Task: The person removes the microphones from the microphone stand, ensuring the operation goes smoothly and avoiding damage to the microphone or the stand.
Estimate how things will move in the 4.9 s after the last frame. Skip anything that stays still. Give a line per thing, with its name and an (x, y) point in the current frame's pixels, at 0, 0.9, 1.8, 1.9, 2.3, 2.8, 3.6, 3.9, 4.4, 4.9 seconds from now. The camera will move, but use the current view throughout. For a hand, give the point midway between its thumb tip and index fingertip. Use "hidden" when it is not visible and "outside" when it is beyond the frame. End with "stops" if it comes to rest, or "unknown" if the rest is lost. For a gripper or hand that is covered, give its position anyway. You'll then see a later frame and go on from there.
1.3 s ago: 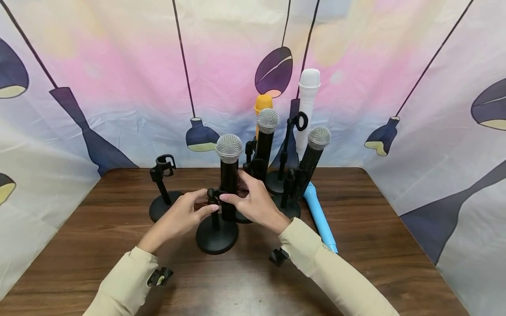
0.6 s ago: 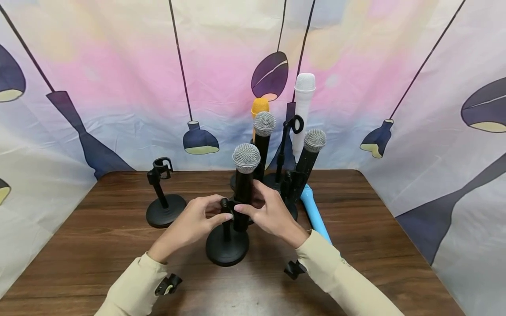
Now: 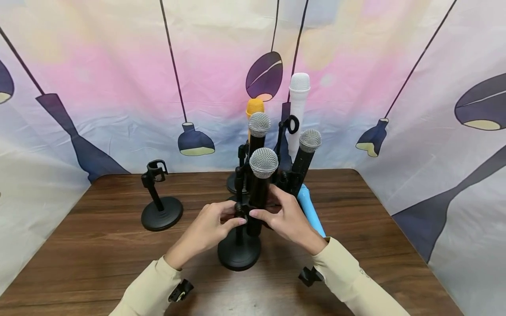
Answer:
black microphone with silver mesh head: (259, 190) (261, 190) (260, 190) (260, 189) (262, 189) (262, 187) (262, 187) (262, 185) (263, 182) (263, 179)

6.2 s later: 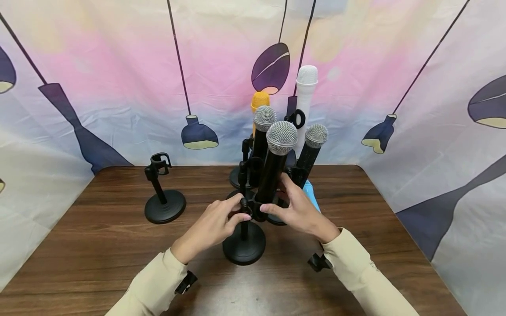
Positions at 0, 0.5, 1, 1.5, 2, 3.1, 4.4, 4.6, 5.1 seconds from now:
black microphone with silver mesh head: (271, 170) (272, 168) (275, 165) (279, 160) (286, 156) (301, 148) (313, 157) (316, 158) (326, 161)
black microphone stand with ring clip: (244, 233) (244, 233) (245, 233) (244, 233) (244, 233) (243, 233) (217, 232) (208, 232) (186, 233)
left hand: (240, 217) (241, 216) (241, 217) (242, 217) (241, 217) (241, 217) (210, 215) (201, 215) (174, 215)
right hand: (256, 188) (259, 186) (259, 188) (260, 185) (266, 177) (277, 165) (296, 179) (301, 182) (313, 186)

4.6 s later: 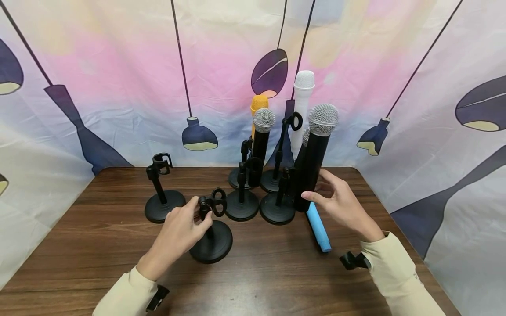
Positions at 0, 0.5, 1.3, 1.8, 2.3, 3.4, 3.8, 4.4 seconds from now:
black microphone with silver mesh head: (313, 158) (322, 162) (330, 173) (331, 180) (327, 194) (324, 209) stops
black microphone stand with ring clip: (209, 230) (186, 231) (160, 233) (149, 233) (146, 231) (144, 218) stops
left hand: (201, 213) (175, 214) (146, 213) (135, 212) (130, 211) (128, 200) stops
right hand: (299, 182) (310, 186) (322, 194) (326, 200) (326, 210) (325, 221) stops

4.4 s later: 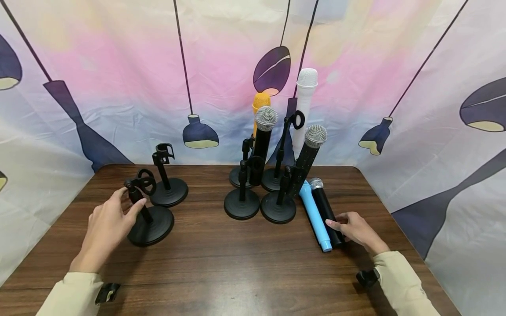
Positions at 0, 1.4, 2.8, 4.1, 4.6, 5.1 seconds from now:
black microphone with silver mesh head: (325, 211) (347, 214) stops
black microphone with silver mesh head: (261, 145) (261, 145) (260, 145) (256, 155) (254, 159) (254, 164)
black microphone stand with ring clip: (242, 192) (242, 192) (242, 192) (238, 202) (236, 207) (235, 212)
left hand: (127, 195) (224, 173) (242, 173) (237, 182) (235, 187) (233, 194)
right hand: (326, 220) (320, 207) (287, 211) (262, 189) (250, 170) (241, 170)

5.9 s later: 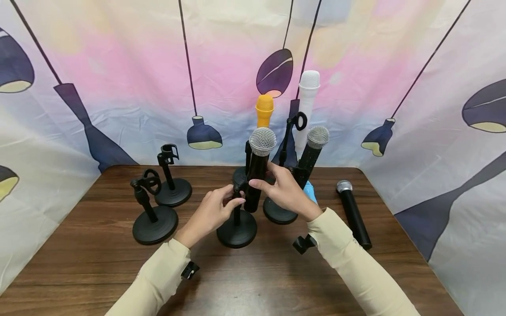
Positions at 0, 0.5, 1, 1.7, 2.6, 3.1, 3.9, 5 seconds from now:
black microphone with silver mesh head: (257, 169) (257, 168) (256, 168) (256, 165) (257, 162) (257, 159) (259, 157) (260, 152)

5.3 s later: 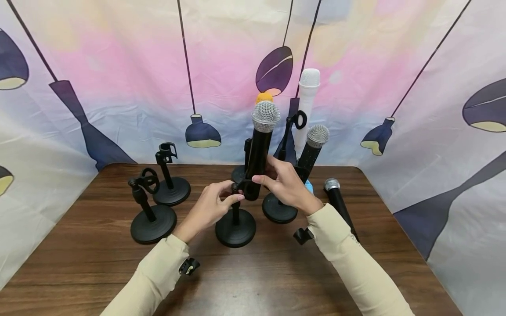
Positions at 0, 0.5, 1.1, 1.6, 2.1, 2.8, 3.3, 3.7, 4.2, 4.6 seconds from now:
black microphone with silver mesh head: (259, 149) (259, 148) (260, 146) (261, 144) (260, 141) (263, 139) (268, 133) (278, 130) (281, 129) (280, 124)
right hand: (247, 171) (245, 169) (245, 169) (247, 167) (247, 166) (248, 165) (251, 161) (256, 154) (258, 151) (259, 148)

